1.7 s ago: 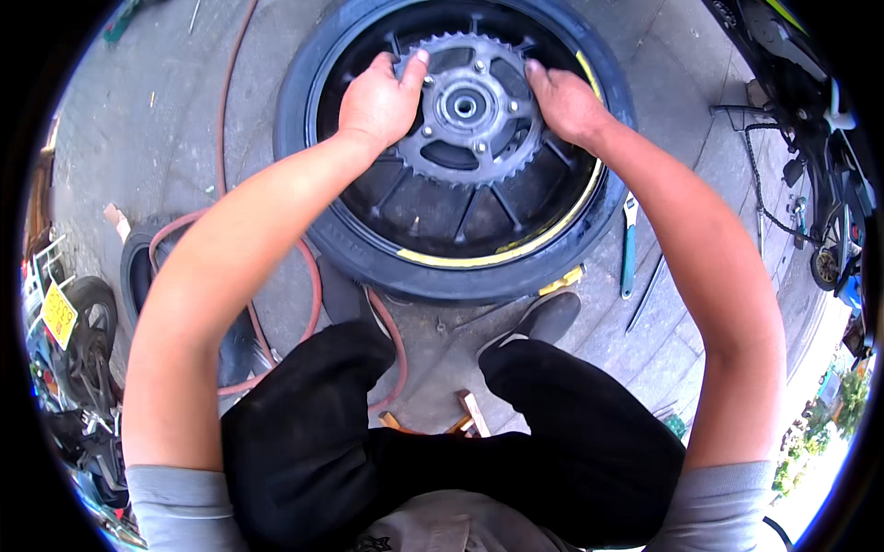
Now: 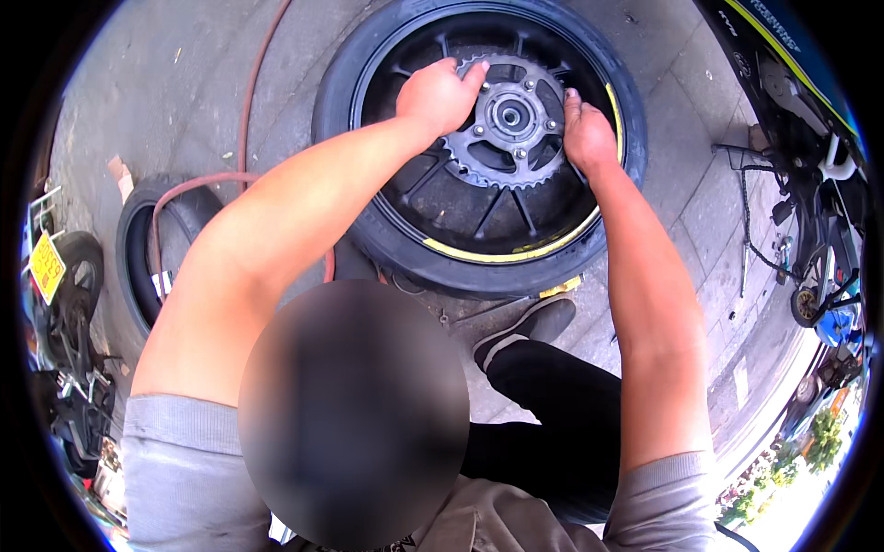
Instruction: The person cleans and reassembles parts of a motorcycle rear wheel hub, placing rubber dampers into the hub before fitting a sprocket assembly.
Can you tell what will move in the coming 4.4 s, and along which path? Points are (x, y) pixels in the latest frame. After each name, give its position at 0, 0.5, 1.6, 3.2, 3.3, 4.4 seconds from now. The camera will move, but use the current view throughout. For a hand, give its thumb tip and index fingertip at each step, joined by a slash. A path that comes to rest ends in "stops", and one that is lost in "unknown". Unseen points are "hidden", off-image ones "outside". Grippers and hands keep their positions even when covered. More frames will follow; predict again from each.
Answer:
toothed metal sprocket assembly: (507, 120) (503, 114) (313, 194) (331, 195) stops
black rubber damper: hidden hidden (493, 171) (499, 146) stops
left hand: (485, 66)/(456, 74) (477, 58)/(449, 69) (349, 197)/(351, 216) (382, 219)/(379, 232) stops
right hand: (570, 88)/(573, 109) (565, 83)/(564, 105) (473, 174)/(484, 172) (490, 154)/(504, 150) (489, 153)/(507, 152) (510, 161)/(502, 144)

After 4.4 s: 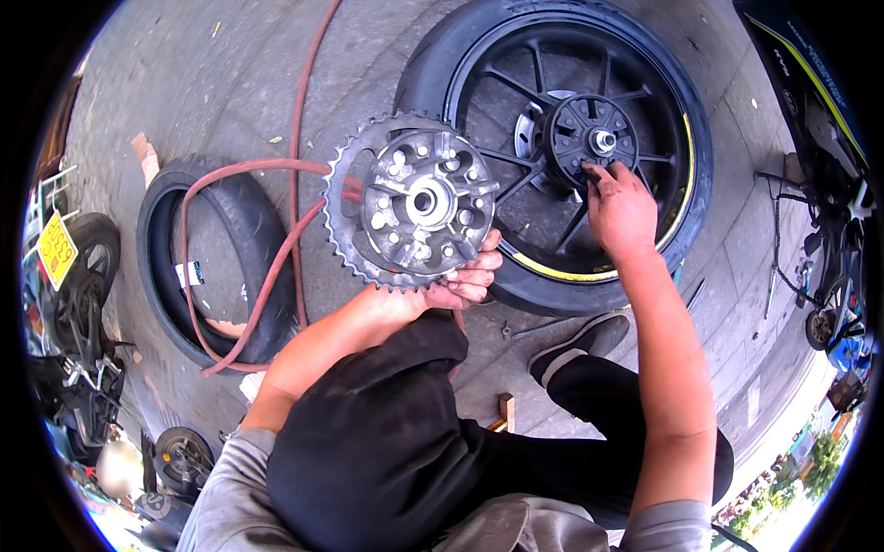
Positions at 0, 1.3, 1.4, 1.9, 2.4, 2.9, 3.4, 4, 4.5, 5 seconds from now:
toothed metal sprocket assembly: (413, 201) (414, 202) (414, 203) (415, 201) (406, 201) (406, 198) (411, 199) (416, 198) (417, 197) (442, 179)
left hand: (479, 232)/(478, 250) (479, 232)/(481, 251) (478, 232)/(483, 250) (473, 227)/(478, 249) (470, 227)/(471, 251) (468, 226)/(470, 250) (475, 231)/(473, 250) (477, 231)/(482, 249) (476, 230)/(481, 250) (477, 201)/(479, 228)
right hand: (598, 186)/(591, 167) (576, 182)/(583, 145) (573, 185)/(582, 145) (570, 200)/(585, 164) (585, 211)/(595, 176) (584, 217)/(590, 175) (577, 221)/(589, 175) (580, 220)/(592, 176) (578, 220)/(591, 175) (593, 213)/(594, 204)

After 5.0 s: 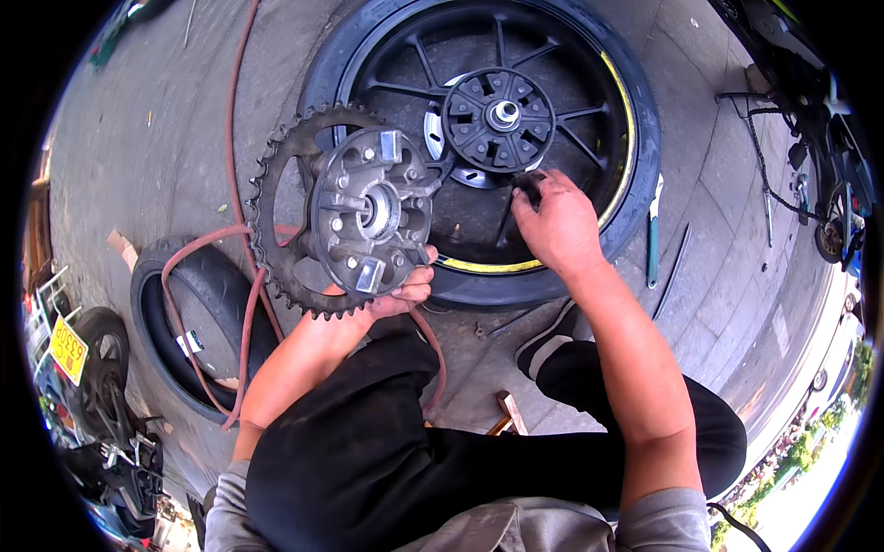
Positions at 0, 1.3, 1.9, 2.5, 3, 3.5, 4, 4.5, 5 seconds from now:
toothed metal sprocket assembly: (351, 210) (345, 199) (339, 201) (340, 201) (352, 201) (357, 121) (459, 81) (492, 118) (485, 111)
left hand: (392, 220)/(400, 245) (401, 214)/(404, 240) (401, 219)/(413, 239) (406, 221)/(409, 240) (398, 211)/(403, 237) (354, 134)/(371, 156) (404, 47)/(424, 73) (437, 60)/(446, 91) (442, 55)/(437, 85)
right hand: (520, 194)/(522, 183) (608, 198)/(628, 172) (612, 197)/(630, 171) (612, 197)/(631, 171) (609, 197)/(628, 171) stops

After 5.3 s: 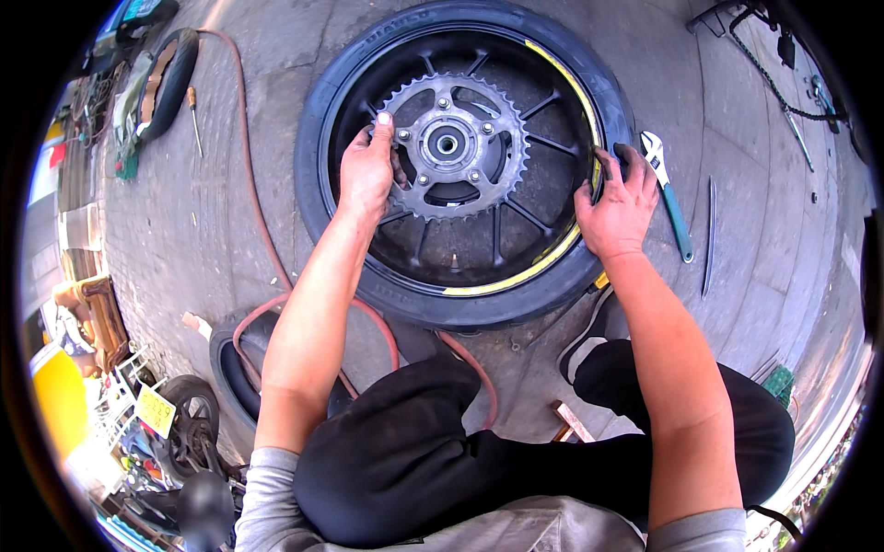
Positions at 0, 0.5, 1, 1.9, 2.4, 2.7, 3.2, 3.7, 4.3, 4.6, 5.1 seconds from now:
toothed metal sprocket assembly: (450, 145) (457, 144) (452, 145) (325, 260) (309, 274) (321, 278) (365, 277) (364, 250) (344, 255) stops
green-handled adjustable wrench: (670, 197) (670, 197) (670, 197) (670, 197) (670, 197) (670, 197) (670, 188) (680, 165) (449, 267) stops
small metal spacer sleeve: hidden hidden hidden (356, 258) (319, 280) (341, 273) (395, 280) (391, 242) (371, 246) stops
left hand: (387, 113)/(399, 137) (394, 116)/(407, 133) (400, 110)/(396, 120) (351, 244)/(379, 231) (330, 256)/(353, 247) (344, 268)/(366, 265) (401, 278)/(424, 285) (402, 254)/(408, 270) (367, 260)/(385, 265) (370, 257)/(386, 267) (379, 254)/(392, 267)
right hand: (591, 185)/(599, 151) (588, 178)/(597, 146) (521, 126)/(529, 128) (362, 271)/(359, 250) (349, 317)/(316, 284) (395, 258)/(364, 223) (667, 213)/(692, 204) (670, 174)/(666, 185) (434, 334)/(434, 316) (429, 331)/(430, 316) (433, 327)/(436, 313)

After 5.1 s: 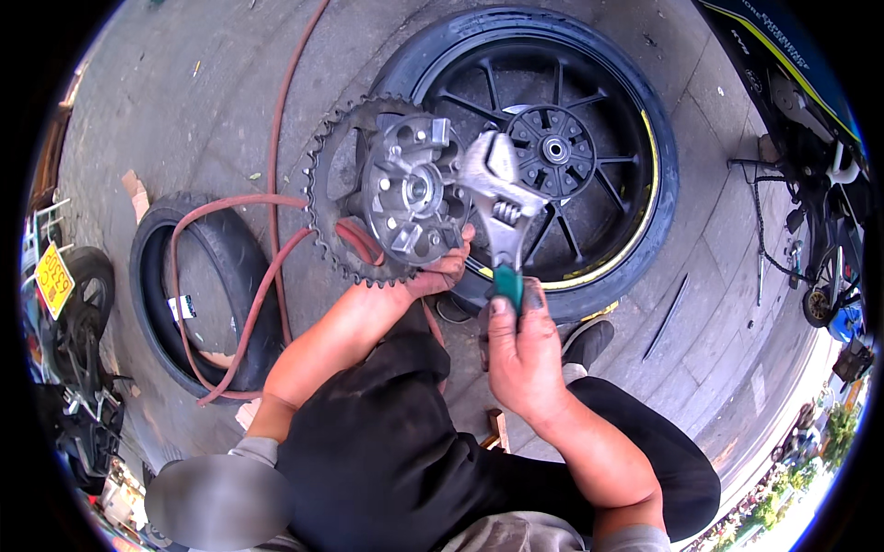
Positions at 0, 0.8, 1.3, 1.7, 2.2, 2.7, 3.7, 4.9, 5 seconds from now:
toothed metal sprocket assembly: (391, 189) (408, 167) (536, 142) (558, 148) (568, 153) (576, 132) (365, 195) (409, 217) (411, 217)
green-handled adjustable wrench: (506, 246) (523, 349) (515, 346) stops
small metal spacer sleeve: (420, 190) (436, 174) hidden hidden hidden hidden (422, 189) (437, 214) (439, 216)
left hand: (436, 203)/(445, 222) (441, 184)/(444, 207) (472, 97)/(481, 126) (510, 118)/(516, 132) (519, 131)/(522, 140) (486, 112)/(508, 123) (420, 212)/(424, 224) (423, 269)/(434, 283) (421, 279)/(432, 293)
right hand: (500, 302)/(501, 289) (538, 367)/(536, 349) (600, 175)/(571, 188) (617, 168)/(601, 174) (625, 173)/(608, 185) (644, 164)/(628, 171) (428, 206)/(443, 193) (422, 290)/(451, 206) (418, 294)/(449, 208)

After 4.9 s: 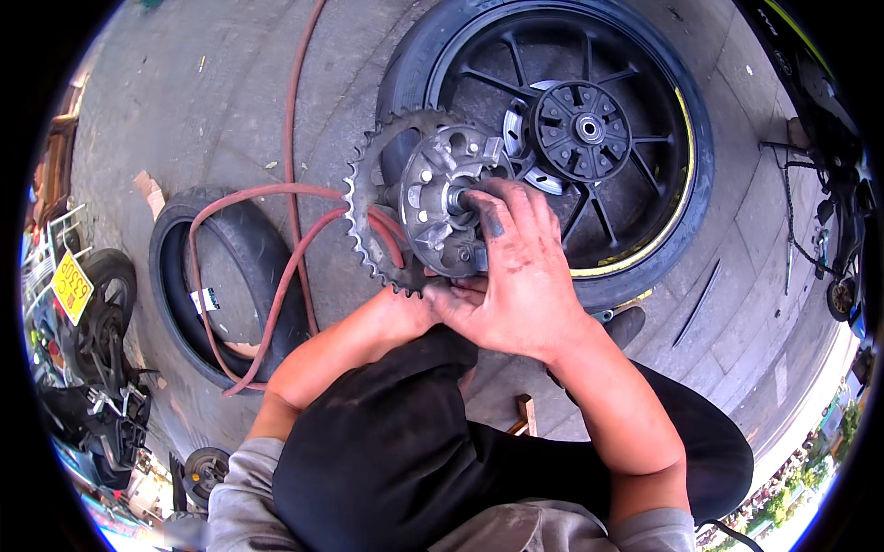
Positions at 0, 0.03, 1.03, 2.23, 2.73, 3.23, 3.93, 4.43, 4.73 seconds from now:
toothed metal sprocket assembly: (431, 201) (434, 202) (435, 223) (601, 122) (602, 117) (601, 121) (599, 122) (590, 103) (590, 112)
left hand: (448, 256)/(461, 271) (446, 266)/(459, 282) (372, 223)/(406, 218) (558, 112)/(530, 79) (594, 145)/(595, 110) (590, 141)/(596, 102) (579, 148)/(583, 107) (565, 121)/(560, 85) (578, 122)/(561, 96)
right hand: (448, 283)/(476, 191) (443, 287)/(475, 194) (433, 302)/(443, 225) (666, 122)/(642, 118) (653, 123)/(632, 114) (650, 125)/(638, 121) (584, 178)/(585, 169) (588, 163)/(592, 151) (602, 163)/(593, 143)

